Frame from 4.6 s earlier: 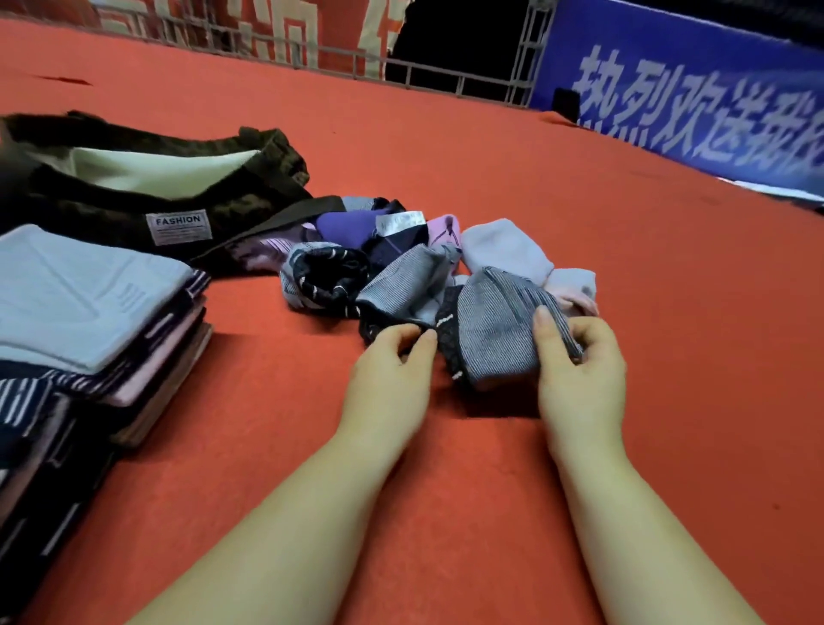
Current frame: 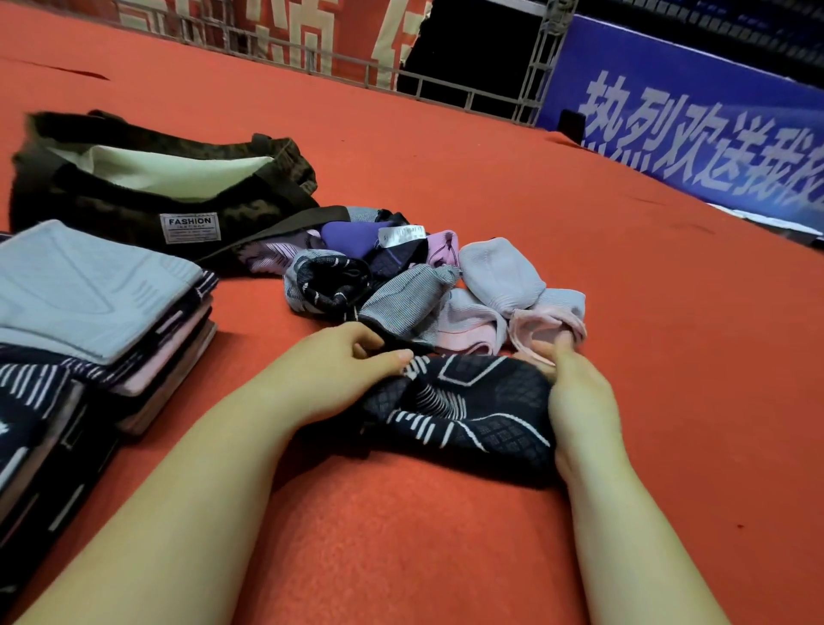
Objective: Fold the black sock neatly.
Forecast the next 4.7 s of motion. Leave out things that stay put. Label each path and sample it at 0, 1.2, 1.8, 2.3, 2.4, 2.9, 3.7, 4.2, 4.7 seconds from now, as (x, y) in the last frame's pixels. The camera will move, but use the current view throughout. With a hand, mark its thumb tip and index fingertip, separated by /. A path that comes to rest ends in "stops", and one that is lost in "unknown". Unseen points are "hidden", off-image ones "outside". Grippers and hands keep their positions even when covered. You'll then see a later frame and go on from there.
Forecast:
black sock with white pattern: (457, 410) (432, 404) (412, 383) (386, 410) (386, 412) (396, 545) (331, 562) (283, 585) (294, 582)
left hand: (415, 352)/(393, 358) (425, 312)/(432, 318) (319, 284)/(306, 322) (284, 341)/(281, 352) (277, 344)/(274, 352) (260, 494)/(273, 395) (184, 589)/(237, 505) (222, 605)/outside (219, 593)/(249, 531)
right hand: (549, 332)/(522, 339) (439, 389)/(451, 389) (525, 337)/(523, 345) (466, 399)/(486, 352) (469, 393)/(486, 352) (509, 503)/(564, 427) (196, 579)/(222, 477) (312, 594)/(343, 507) outside/(324, 549)

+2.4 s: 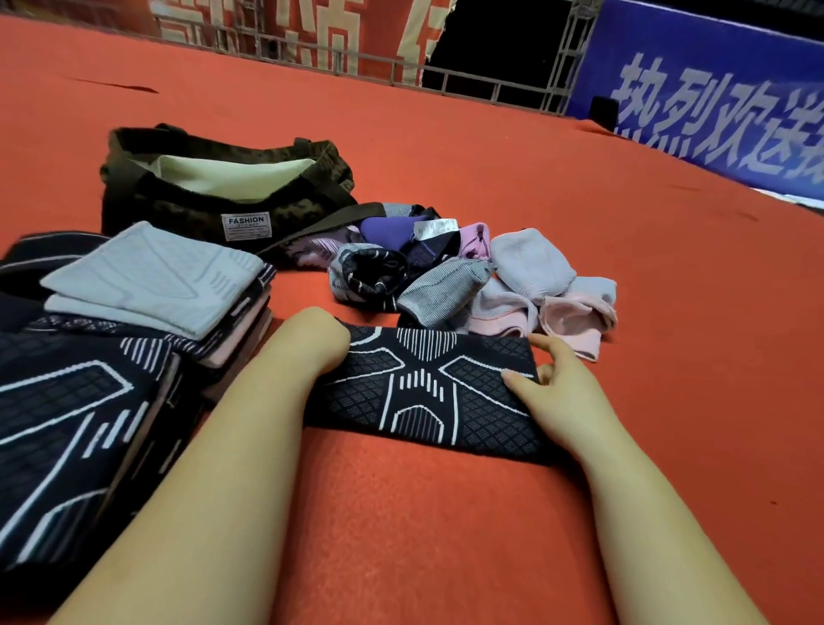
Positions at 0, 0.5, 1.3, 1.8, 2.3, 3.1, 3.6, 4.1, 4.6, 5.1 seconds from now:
black sock with white pattern: (425, 389) (439, 499) (388, 501) (348, 520) (358, 516) (151, 245) (164, 273) (161, 279) (192, 280) (162, 277)
left hand: (326, 328)/(323, 336) (322, 452)/(328, 369) (271, 517)/(305, 458) (300, 532)/(288, 549) (297, 523)/(317, 478) (117, 245)/(131, 221) (110, 277)/(173, 221) (124, 281)/(170, 245) (149, 253)/(214, 226) (420, 330)/(410, 322)
right hand: (501, 373)/(518, 335) (541, 467)/(593, 400) (280, 509)/(297, 428) (371, 530)/(393, 463) (380, 568)/(382, 491) (199, 273)/(213, 219) (195, 289)/(205, 227) (162, 295)/(204, 251) (219, 324)/(269, 271) (453, 325)/(483, 270)

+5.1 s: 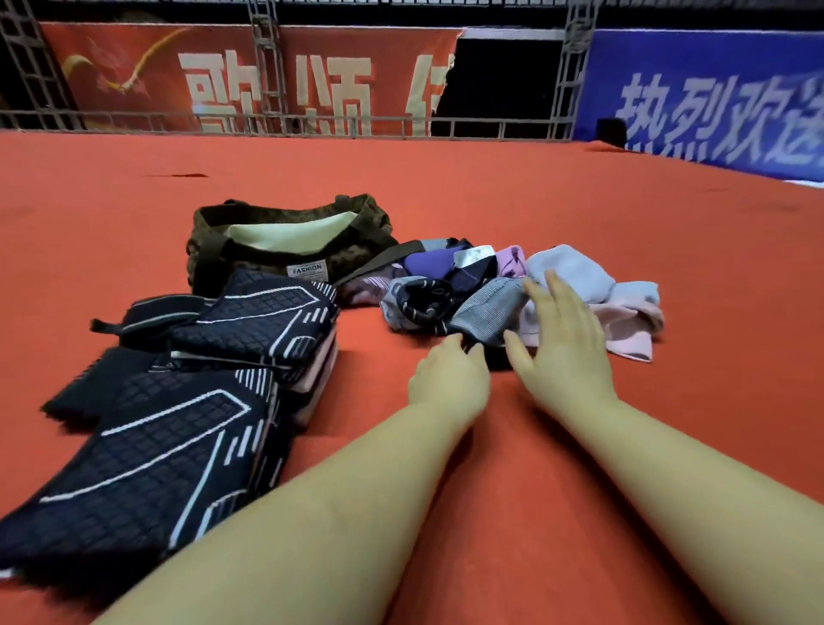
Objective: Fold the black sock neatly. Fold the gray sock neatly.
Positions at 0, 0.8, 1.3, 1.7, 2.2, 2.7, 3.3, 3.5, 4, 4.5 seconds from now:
black sock with gray striped lining: (489, 313) (510, 343) (516, 356) (521, 356) (522, 364) (518, 357) (488, 337) (499, 345) (506, 346) (484, 331)
left hand: (477, 345)/(464, 341) (477, 331)/(478, 331) (482, 317)/(489, 316) (498, 322)/(499, 310) (504, 317)/(512, 310) (459, 298)/(479, 302) (399, 270)/(419, 269) (423, 283)/(439, 280) (501, 316)/(510, 314) (461, 280)/(444, 271)
right hand: (507, 338)/(528, 284) (550, 324)/(550, 328) (496, 336)/(516, 297) (534, 315)/(518, 328) (530, 316)/(522, 350) (554, 308)/(544, 343) (555, 313)/(537, 344) (559, 309)/(543, 342) (553, 307)/(531, 318) (565, 305)/(538, 318)

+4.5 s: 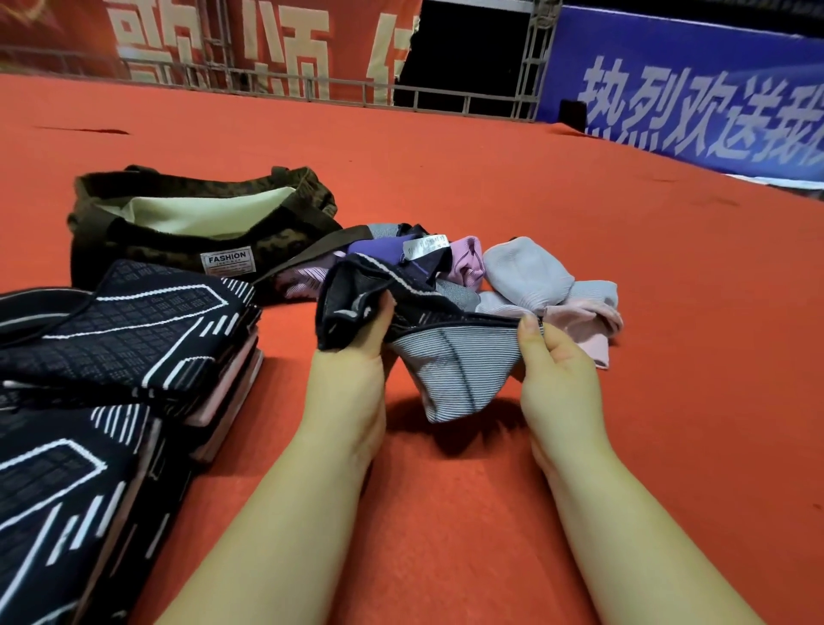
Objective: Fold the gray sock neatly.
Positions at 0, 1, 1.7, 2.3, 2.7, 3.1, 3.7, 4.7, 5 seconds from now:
black sock with gray striped lining: (431, 341) (419, 328) (369, 346) (395, 340) (394, 330) (411, 331) outside outside hidden
left hand: (403, 285)/(386, 270) (466, 329)/(470, 325) (414, 316)/(427, 320) (388, 309)/(395, 311) (384, 294)/(399, 293) (483, 368)/(484, 350) outside (324, 505)/(392, 447) unknown
right hand: (523, 314)/(492, 329) (515, 311)/(490, 324) (414, 354)/(430, 319) (531, 313)/(514, 329) (536, 299)/(523, 318) (527, 299)/(556, 326) outside outside unknown

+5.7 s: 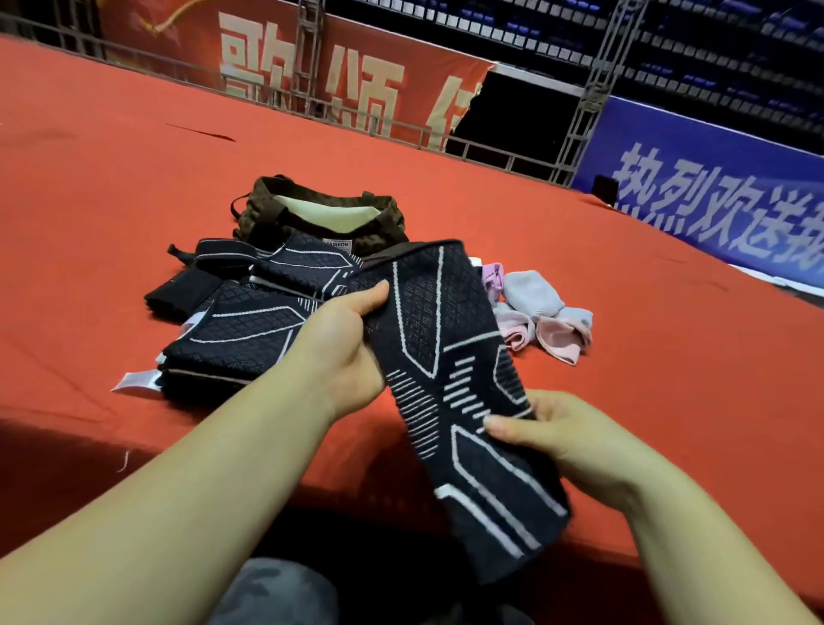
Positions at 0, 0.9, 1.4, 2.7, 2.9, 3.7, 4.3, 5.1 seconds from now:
black sock with gray striped lining: (453, 393) (471, 440) (491, 441) (430, 423) (428, 426) (439, 401) (334, 268) (310, 274)
left hand: (397, 287)/(430, 289) (435, 429)/(432, 386) (512, 460)/(523, 438) (393, 399)/(404, 356) (400, 409)/(399, 387) (407, 392)/(406, 361) (304, 258)/(312, 234) (285, 271)/(295, 260)
right hand: (481, 435)/(465, 427) (470, 447)/(479, 405) (547, 472)/(575, 478) (421, 431)/(412, 398) (438, 432)/(431, 402) (461, 418)/(475, 372) (348, 269)/(366, 236) (323, 277)/(340, 263)

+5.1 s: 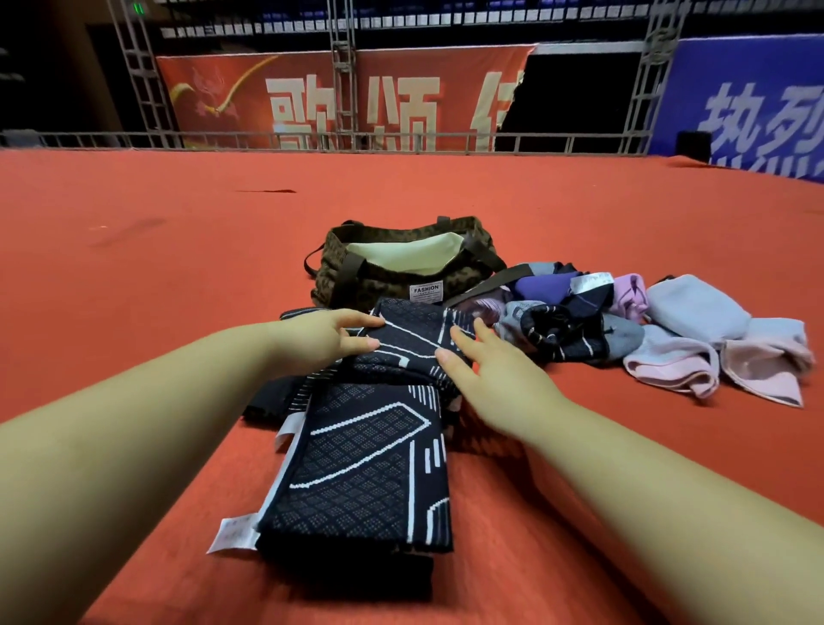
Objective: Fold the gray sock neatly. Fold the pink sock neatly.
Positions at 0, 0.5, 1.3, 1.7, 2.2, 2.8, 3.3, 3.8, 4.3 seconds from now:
pink sock with pale gray lining: (672, 362) (672, 362) (676, 359) (690, 408) (741, 582) outside outside (775, 553) (718, 449)
left hand: (382, 342)/(388, 323) (613, 381)/(616, 351) (663, 380)/(659, 375) (678, 442)/(665, 440) outside (611, 617)/(585, 590) (720, 532)/(723, 523) (621, 454)/(657, 448) (486, 347)/(521, 338)
right hand: (433, 347)/(446, 319) (603, 407)/(616, 365) (686, 384)/(686, 384) (704, 433)/(720, 443) outside (605, 566)/(592, 497) (743, 549)/(682, 492) outside outside

